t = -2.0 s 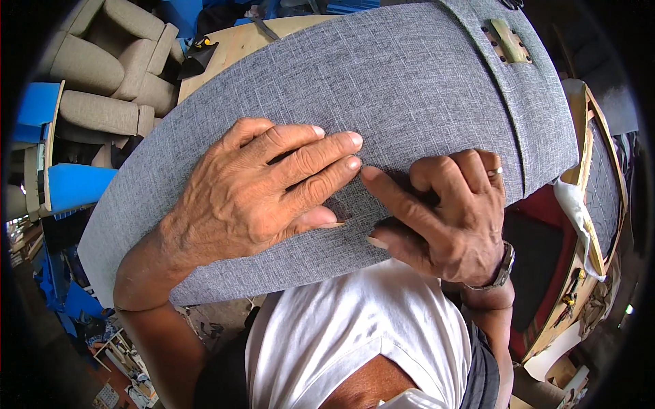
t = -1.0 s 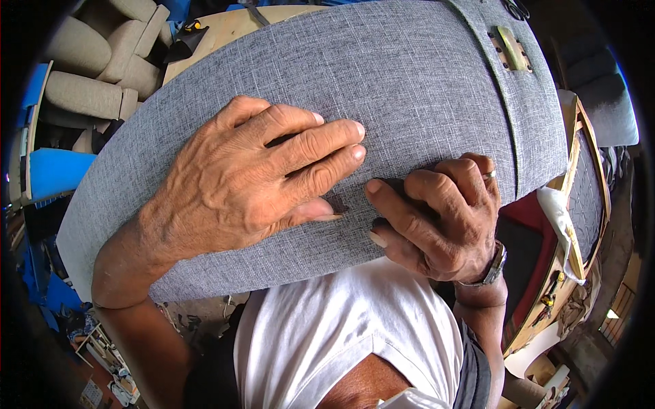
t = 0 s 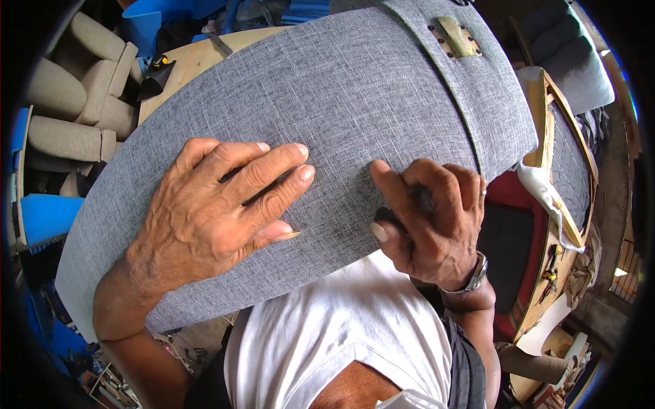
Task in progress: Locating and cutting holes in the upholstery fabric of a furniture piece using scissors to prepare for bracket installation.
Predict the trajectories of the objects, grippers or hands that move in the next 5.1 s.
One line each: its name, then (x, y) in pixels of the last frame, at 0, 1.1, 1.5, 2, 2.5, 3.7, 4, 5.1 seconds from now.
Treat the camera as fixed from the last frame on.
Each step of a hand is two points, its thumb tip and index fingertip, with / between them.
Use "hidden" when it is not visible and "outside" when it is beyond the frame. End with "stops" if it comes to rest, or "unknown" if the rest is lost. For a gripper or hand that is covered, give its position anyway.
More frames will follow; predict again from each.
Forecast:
left hand: (289, 239)/(300, 176) (290, 238)/(295, 167) (295, 245)/(299, 170) (287, 240)/(306, 156) (258, 242)/(255, 140) (276, 281)/(235, 175) (274, 283)/(239, 186) (310, 249)/(297, 149)
right hand: (367, 225)/(378, 165) (342, 236)/(335, 172) (339, 244)/(324, 196) (333, 242)/(329, 184) (322, 226)/(326, 171) (319, 225)/(328, 172) (318, 229)/(327, 171) (328, 233)/(329, 193)

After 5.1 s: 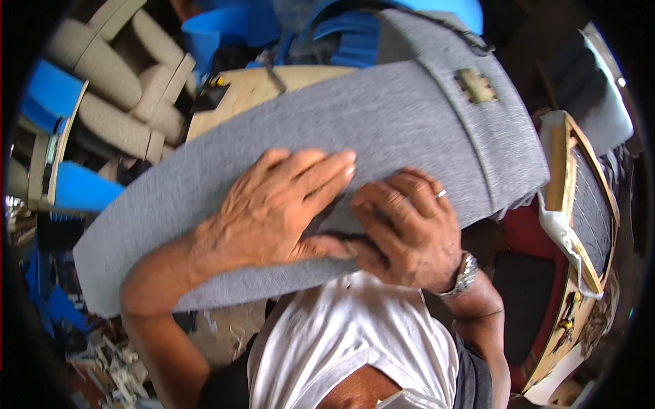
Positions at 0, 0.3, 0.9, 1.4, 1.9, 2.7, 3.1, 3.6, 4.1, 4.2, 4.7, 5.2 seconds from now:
large metal scissors with black handles: (461, 33) (461, 33) (463, 35) (464, 39) (536, 187) (424, 258) (388, 247) (399, 244) (422, 250) (422, 252) (404, 251) (403, 248)
left hand: (342, 255)/(343, 171) (346, 256)/(340, 189) (332, 244)/(343, 197) (338, 242)/(344, 175) (332, 247)/(347, 165) (324, 253)/(338, 181) (323, 263)/(350, 205) (323, 254)/(347, 176) (326, 235)/(332, 146) (325, 236)/(334, 149) (322, 242)/(340, 169) (324, 244)/(338, 180)
right hand: (360, 244)/(365, 210) (417, 208)/(413, 182) (479, 40)/(476, 36) (488, 58)/(495, 59) (538, 233)/(534, 228) (470, 330)/(450, 316) (448, 316)/(426, 320) (452, 317)/(424, 318) (471, 319)/(443, 315) (470, 322)/(442, 317) (460, 322)/(436, 318) (460, 321)/(435, 314)

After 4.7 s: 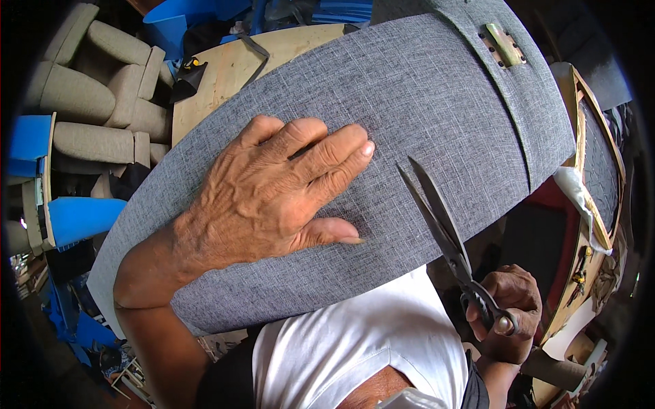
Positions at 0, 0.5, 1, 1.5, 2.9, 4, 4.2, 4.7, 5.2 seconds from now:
large metal scissors with black handles: (455, 260) (453, 259) (442, 259) (448, 259) (424, 256) (428, 259) (429, 258) (428, 254) (502, 243)
left hand: (352, 245)/(361, 153) (355, 248)/(360, 168) (356, 270)/(377, 193) (359, 308)/(385, 205) (355, 299)/(396, 257) (356, 290)/(370, 256) (357, 291)/(371, 256) (358, 292)/(370, 257) (322, 173)/(347, 158)
right hand: (506, 324)/(477, 310) (506, 322)/(477, 307) (500, 315)/(470, 316) (514, 319)/(474, 320) (455, 319)/(440, 312) (455, 314)/(437, 303) (453, 315)/(441, 302) (446, 314)/(440, 296) (503, 288)/(510, 276)

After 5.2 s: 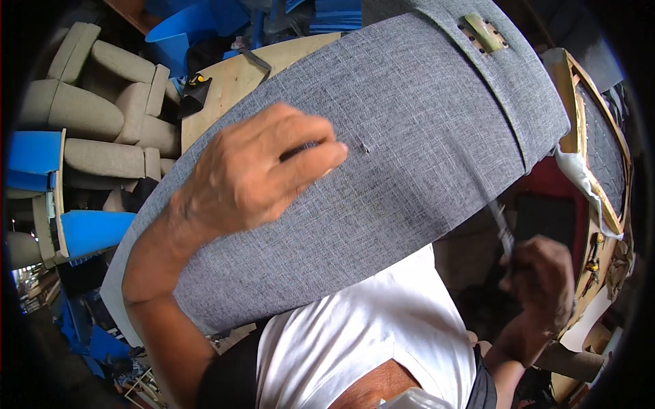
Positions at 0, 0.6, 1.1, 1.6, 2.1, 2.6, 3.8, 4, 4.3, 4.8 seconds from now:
large metal scissors with black handles: (503, 227) (492, 94) (474, 78) (471, 168) (439, 170) (431, 168) (426, 165) (419, 165) (426, 154) (461, 95)
left hand: (322, 169)/(342, 152) (317, 169)/(352, 157) (326, 171)/(345, 159) (321, 166)/(359, 156) (320, 165)/(356, 152) (317, 165)/(358, 152) (308, 164)/(351, 149) (307, 164)/(350, 151) (307, 166)/(346, 152) (313, 162)/(348, 154)
right hand: (508, 272)/(514, 259) (528, 144)/(520, 125) (467, 88)/(467, 60) (463, 175)/(470, 158) (419, 179)/(445, 172) (415, 173)/(440, 170) (411, 171)/(438, 165) (405, 177)/(432, 168) (411, 165)/(441, 162) (472, 115)/(471, 81)

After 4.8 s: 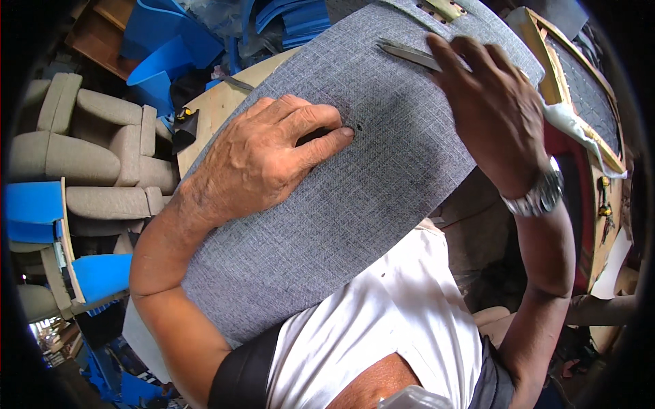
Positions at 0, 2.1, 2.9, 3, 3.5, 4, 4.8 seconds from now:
large metal scissors with black handles: (435, 63) (503, 145) (494, 214) (491, 215) (496, 231) (492, 233) (475, 230)
left hand: (314, 154)/(345, 138) (372, 231)/(367, 150) (370, 235)/(390, 156) (369, 236)/(389, 157) (364, 240)/(384, 168) (367, 239)/(382, 167) (370, 240)/(394, 179)
right hand: (450, 80)/(440, 49) (528, 200)/(523, 192) (538, 275)/(518, 260) (535, 275)/(517, 259) (531, 285)/(521, 265) (525, 295)/(521, 267) (531, 269)/(506, 266)

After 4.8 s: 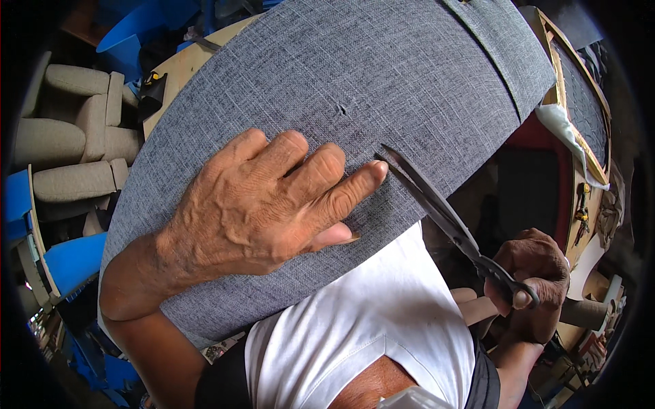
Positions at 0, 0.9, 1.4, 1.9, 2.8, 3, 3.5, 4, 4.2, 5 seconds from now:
large metal scissors with black handles: (464, 241) (429, 266) (401, 268) (369, 253) (361, 250) (364, 250) (371, 248) (413, 231) (427, 220) (467, 121)
left hand: (345, 241)/(378, 173) (353, 267)/(395, 222) (360, 274)/(384, 219) (341, 251)/(362, 212) (333, 243)/(355, 211) (334, 243)/(358, 209) (328, 243)/(357, 209) (328, 239)/(353, 212) (328, 238)/(350, 213) (314, 227)/(315, 214)
right hand: (520, 301)/(490, 280) (495, 310)/(431, 331) (466, 331)/(397, 337) (382, 325)/(358, 320) (359, 324)/(346, 311) (360, 322)/(346, 312) (379, 311)/(366, 310) (453, 294)/(430, 291) (466, 280)/(454, 278) (524, 124)/(518, 126)

